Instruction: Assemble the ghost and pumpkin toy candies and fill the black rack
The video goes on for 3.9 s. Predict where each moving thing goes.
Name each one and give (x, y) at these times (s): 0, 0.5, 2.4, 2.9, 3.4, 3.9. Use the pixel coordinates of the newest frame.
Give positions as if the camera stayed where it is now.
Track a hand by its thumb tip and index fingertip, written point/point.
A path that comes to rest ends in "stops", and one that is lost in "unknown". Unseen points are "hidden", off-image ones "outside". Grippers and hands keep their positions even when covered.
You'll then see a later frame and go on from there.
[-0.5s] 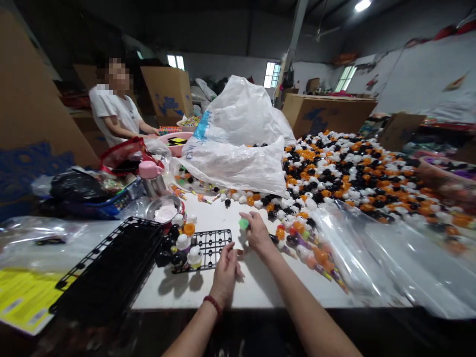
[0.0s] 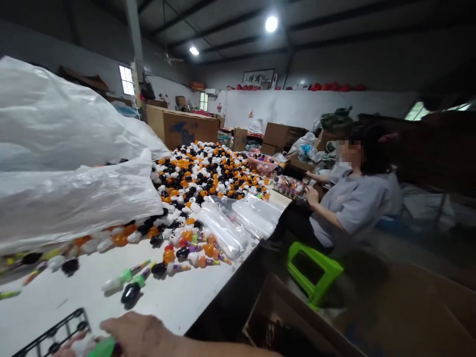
green-topped candy stick: (103, 348) (122, 340) hidden hidden hidden hidden
white ghost head: hidden (110, 344) (171, 297) hidden hidden hidden
black toy head: hidden hidden hidden (120, 308) (93, 337) outside
right hand: outside/(87, 355) (127, 339)/(122, 330) (130, 255)/(128, 247) (95, 288)/(93, 277) (66, 318)/(33, 326) (53, 298)/(45, 296)

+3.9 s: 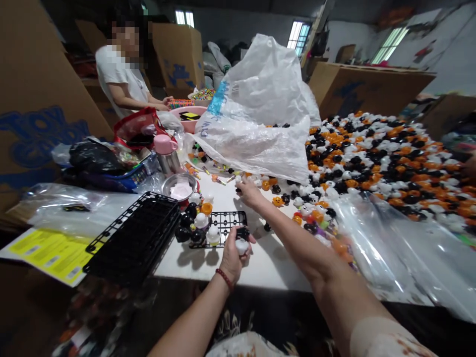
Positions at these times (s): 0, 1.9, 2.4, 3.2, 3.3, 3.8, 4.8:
white ghost head: (242, 246) (243, 238) (243, 235) (251, 249) (251, 249) (252, 251) (261, 234)
white-topped candy stick: hidden (234, 176) (242, 194) (260, 238) (260, 243) (257, 249) hidden
orange pumpkin head: hidden hidden hidden (280, 203) (280, 203) (280, 203) (263, 201)
left hand: (236, 227)/(246, 229) (253, 234)/(247, 231) (252, 235)/(248, 228) (254, 234)/(253, 242) (253, 234)/(252, 242) (253, 234)/(254, 244) (249, 229)/(248, 228)
right hand: (240, 193)/(237, 189) (243, 183)/(235, 177) (246, 198)/(242, 192) (265, 241)/(261, 240) (264, 242)/(261, 243) (256, 248)/(260, 250) (261, 205)/(260, 199)

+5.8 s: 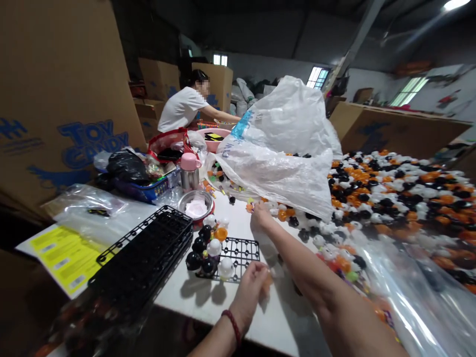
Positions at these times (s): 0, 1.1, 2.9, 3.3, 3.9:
orange pumpkin head: (267, 281) (262, 277) hidden (282, 269) hidden
orange-topped candy stick: (251, 207) (309, 264) hidden hidden (271, 216)
right hand: (256, 214)/(253, 209) (289, 266)/(287, 265) unknown

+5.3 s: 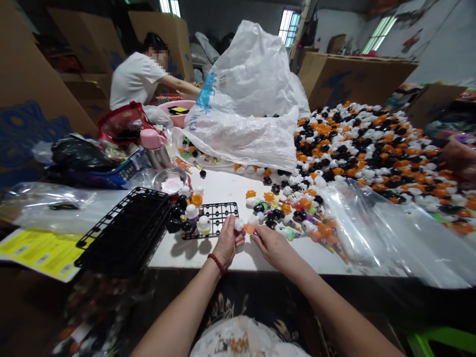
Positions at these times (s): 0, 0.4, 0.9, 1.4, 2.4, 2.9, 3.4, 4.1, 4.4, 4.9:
white-topped yellow candy stick: hidden hidden hidden hidden hidden hidden (224, 173) (262, 233) (263, 241) (261, 247)
green-topped candy stick: hidden hidden hidden hidden hidden hidden hidden (274, 244) (278, 247) (285, 251)
right hand: (253, 234)/(250, 234) (256, 232)/(250, 227) (253, 233)/(250, 237) (245, 229)/(242, 235) (186, 170)/(193, 161) (210, 166)/(207, 164) (229, 177)/(225, 178) (270, 239)/(266, 220) (269, 258)/(267, 231) (284, 265)/(281, 240)

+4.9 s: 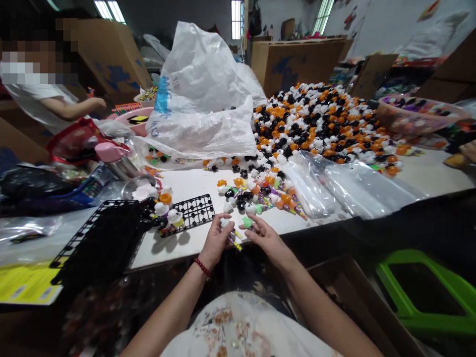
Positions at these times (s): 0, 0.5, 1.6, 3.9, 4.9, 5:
white-topped yellow candy stick: (227, 225) (254, 252) (263, 221) (261, 216) (257, 224) (259, 222)
green-topped candy stick: (247, 223) (256, 231) (279, 227) (273, 224) (264, 229) (266, 228)
left hand: (235, 222)/(231, 219) (256, 234)/(257, 230) (225, 173)/(222, 177) unknown
right hand: (245, 234)/(245, 216) (244, 243)/(247, 243) (265, 224)/(264, 236) (258, 225)/(262, 232) (252, 224)/(256, 231) unknown

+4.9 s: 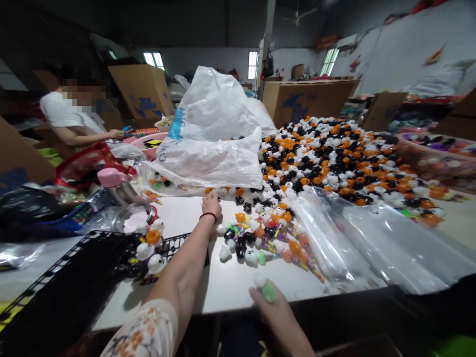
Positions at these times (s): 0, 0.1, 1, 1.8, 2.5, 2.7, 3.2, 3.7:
white-topped yellow candy stick: (260, 282) (262, 280) (283, 262) (275, 262) (269, 274) (265, 273) (301, 231) hidden
green-topped candy stick: (269, 293) (271, 291) (290, 277) (289, 275) (284, 286) (279, 285) (310, 246) (275, 271)
black toy head: hidden hidden hidden (246, 259) (253, 270) (253, 270) hidden hidden
left hand: (220, 205)/(220, 197) (220, 205)/(220, 201) (257, 206)/(255, 202) (243, 252)/(250, 252) (250, 258)/(250, 271) (252, 259)/(253, 270) (239, 221)/(245, 214) (243, 204)/(246, 196)

